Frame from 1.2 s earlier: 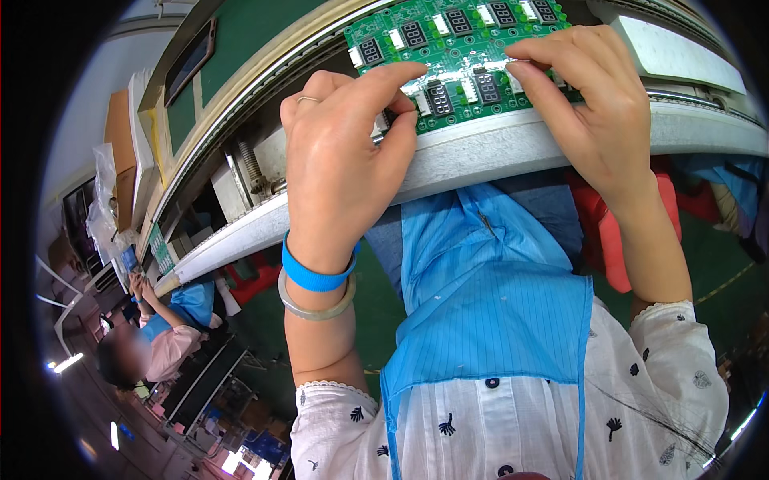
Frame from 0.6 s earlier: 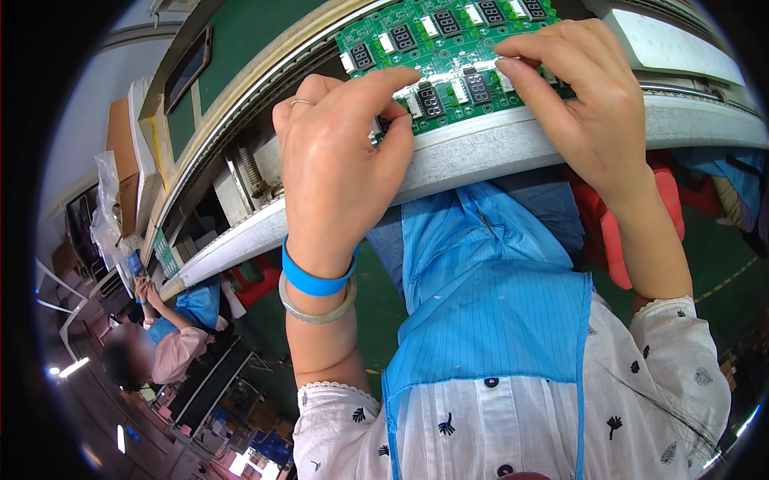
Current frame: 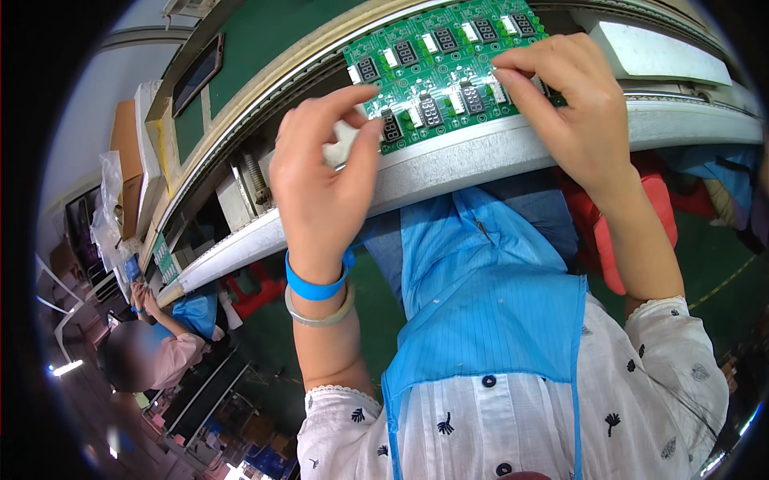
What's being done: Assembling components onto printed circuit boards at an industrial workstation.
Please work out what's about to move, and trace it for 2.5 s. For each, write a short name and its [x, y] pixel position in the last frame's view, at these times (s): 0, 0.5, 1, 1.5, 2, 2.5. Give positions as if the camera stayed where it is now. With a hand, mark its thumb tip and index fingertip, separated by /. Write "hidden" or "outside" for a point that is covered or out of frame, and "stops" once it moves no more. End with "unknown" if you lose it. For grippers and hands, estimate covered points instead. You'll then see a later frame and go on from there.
green circuit board panel with digit displays: [449, 73] [457, 61] [536, 45] [692, 57] hidden hidden
left hand: [370, 128]/[371, 96] [289, 147]/[294, 132] [289, 148]/[296, 136] [294, 150]/[301, 136] [303, 146]/[309, 139] [315, 145]/[317, 141]
right hand: [508, 77]/[503, 59] [334, 215]/[337, 177] [382, 165]/[418, 126] [592, 47]/[615, 55] [680, 43]/[692, 60] [678, 56]/[684, 69]

